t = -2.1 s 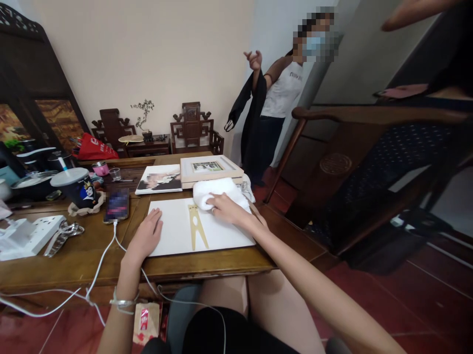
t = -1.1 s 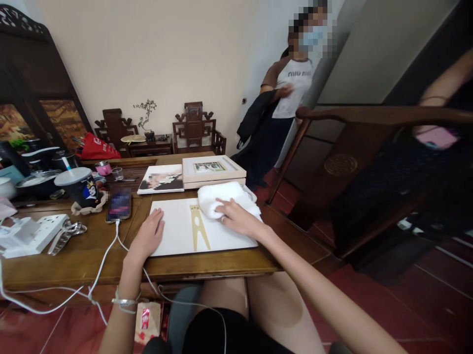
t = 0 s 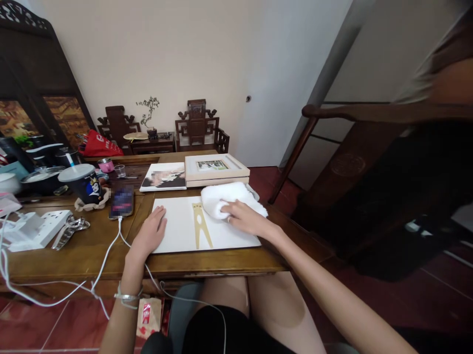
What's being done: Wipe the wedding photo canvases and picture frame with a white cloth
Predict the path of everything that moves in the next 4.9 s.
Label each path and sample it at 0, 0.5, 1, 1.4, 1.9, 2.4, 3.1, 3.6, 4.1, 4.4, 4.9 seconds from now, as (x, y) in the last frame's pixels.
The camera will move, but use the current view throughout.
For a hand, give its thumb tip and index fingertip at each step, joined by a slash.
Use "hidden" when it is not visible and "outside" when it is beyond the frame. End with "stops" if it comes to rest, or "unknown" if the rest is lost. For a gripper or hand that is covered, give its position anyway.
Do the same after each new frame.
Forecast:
white cloth: (231, 198) (239, 224) (226, 194) (246, 237) (211, 202) (204, 221) (188, 233) (182, 193) (225, 193) (246, 224) (250, 215)
left hand: (166, 219)/(167, 210) (166, 219)/(167, 210) (166, 219)/(167, 210) (166, 219)/(167, 210) (166, 219)/(167, 210) (166, 219)/(167, 210) (143, 202)/(153, 198) (167, 219)/(171, 213) (167, 220)/(170, 212) (166, 219)/(165, 209) (157, 210)/(159, 212)
right hand: (234, 218)/(222, 222) (258, 253)/(240, 256) (229, 213)/(219, 216) (270, 267)/(247, 273) (204, 221)/(192, 219) (213, 250)/(195, 249) (185, 271)/(172, 269) (172, 207)/(165, 208) (222, 205)/(213, 208) (257, 252)/(239, 251) (256, 233)/(243, 233)

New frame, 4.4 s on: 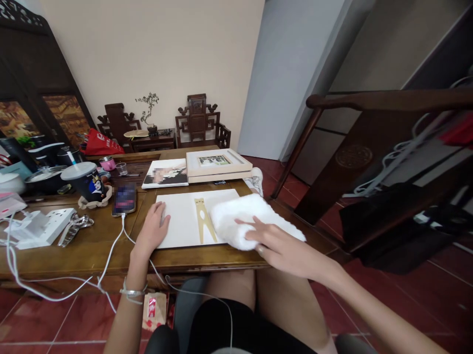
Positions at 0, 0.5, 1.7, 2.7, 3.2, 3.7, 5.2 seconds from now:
white cloth: (250, 218) (254, 209) (258, 232) (241, 218) (237, 225) stops
dark bride photo canvas with white back: (204, 218) (204, 216) (205, 214) (161, 233) (157, 227) (157, 221) hidden
light wedding couple photo canvas: (166, 173) (166, 173) (166, 173) (166, 173) (166, 173) (163, 172) (159, 164)
left hand: (169, 215)/(168, 205) (160, 207)/(162, 208) (168, 256)/(165, 242) (138, 277)/(132, 272) (140, 272)/(133, 270) (138, 267)/(130, 262) unknown
right hand: (262, 246)/(242, 245) (260, 227)/(247, 227) (227, 192)/(223, 188) (228, 249)/(231, 247) (186, 184)/(184, 182) (179, 183)/(177, 184) (179, 168)/(174, 168)

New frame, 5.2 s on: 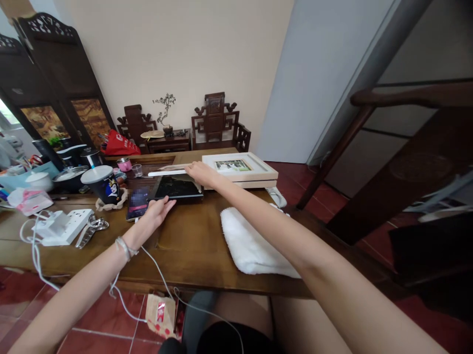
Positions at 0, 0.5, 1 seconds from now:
right hand: (195, 173)/(190, 172) (195, 184)/(190, 183) (204, 173)/(201, 173)

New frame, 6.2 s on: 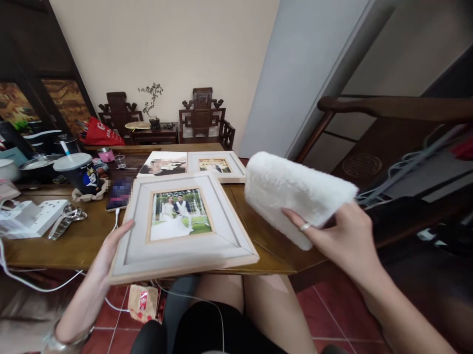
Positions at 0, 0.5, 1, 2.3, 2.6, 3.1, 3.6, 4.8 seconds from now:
white cloth: (294, 194) (269, 193) (247, 208) (241, 184) (257, 216) (241, 187) (269, 243) (242, 189)
picture frame with garden wedding photo: (181, 216) (199, 219) (200, 220) (203, 217) stops
left hand: (138, 224)/(139, 225) (164, 213)/(164, 218) (163, 218)/(165, 198) (164, 219)/(176, 207) (165, 218)/(174, 204) (169, 215)/(176, 205) stops
right hand: (290, 208)/(303, 206) (281, 217)/(279, 220) (259, 235)/(240, 239) (244, 198)/(227, 202) (264, 239)/(236, 239) (246, 205)/(225, 202) (276, 273)/(239, 268) (247, 206)/(227, 202)

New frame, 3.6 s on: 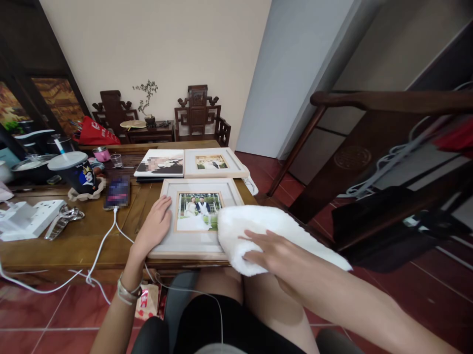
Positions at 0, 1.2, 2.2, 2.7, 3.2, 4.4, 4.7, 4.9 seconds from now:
white cloth: (266, 234) (239, 183) (232, 196) (231, 196) (231, 204) (221, 184) (221, 190) (228, 212)
right hand: (273, 262)/(238, 260) (245, 200)/(225, 197) (234, 217)/(209, 209) (232, 217)/(210, 217) (239, 228)/(211, 224) (223, 204)/(201, 198) (221, 208)/(200, 205) (231, 236)/(206, 237)

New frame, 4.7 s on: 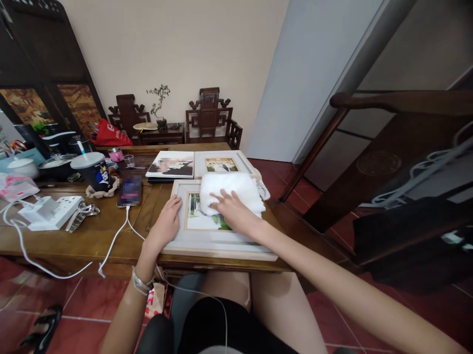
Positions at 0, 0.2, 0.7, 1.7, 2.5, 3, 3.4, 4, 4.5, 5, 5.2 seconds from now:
white cloth: (231, 193) (238, 215) (231, 197) (223, 201) (221, 224) (213, 194) (219, 230) (208, 201) (253, 224) (232, 224) (278, 226)
left hand: (176, 212)/(185, 201) (176, 213)/(186, 201) (177, 213)/(186, 201) (177, 212)/(185, 200) (176, 213)/(185, 201) (178, 210)/(185, 200) (179, 211)/(185, 202) (180, 203)/(179, 187) (182, 207)/(185, 200) stops
right hand: (231, 211)/(210, 207) (241, 239)/(215, 238) (234, 218)/(209, 211) (227, 221)/(203, 216) (235, 252)/(202, 247) (211, 212)/(191, 207) (227, 258)/(195, 257) (196, 224)/(181, 219) (252, 255)/(225, 253) (233, 254)/(208, 254) (280, 254)/(247, 251)

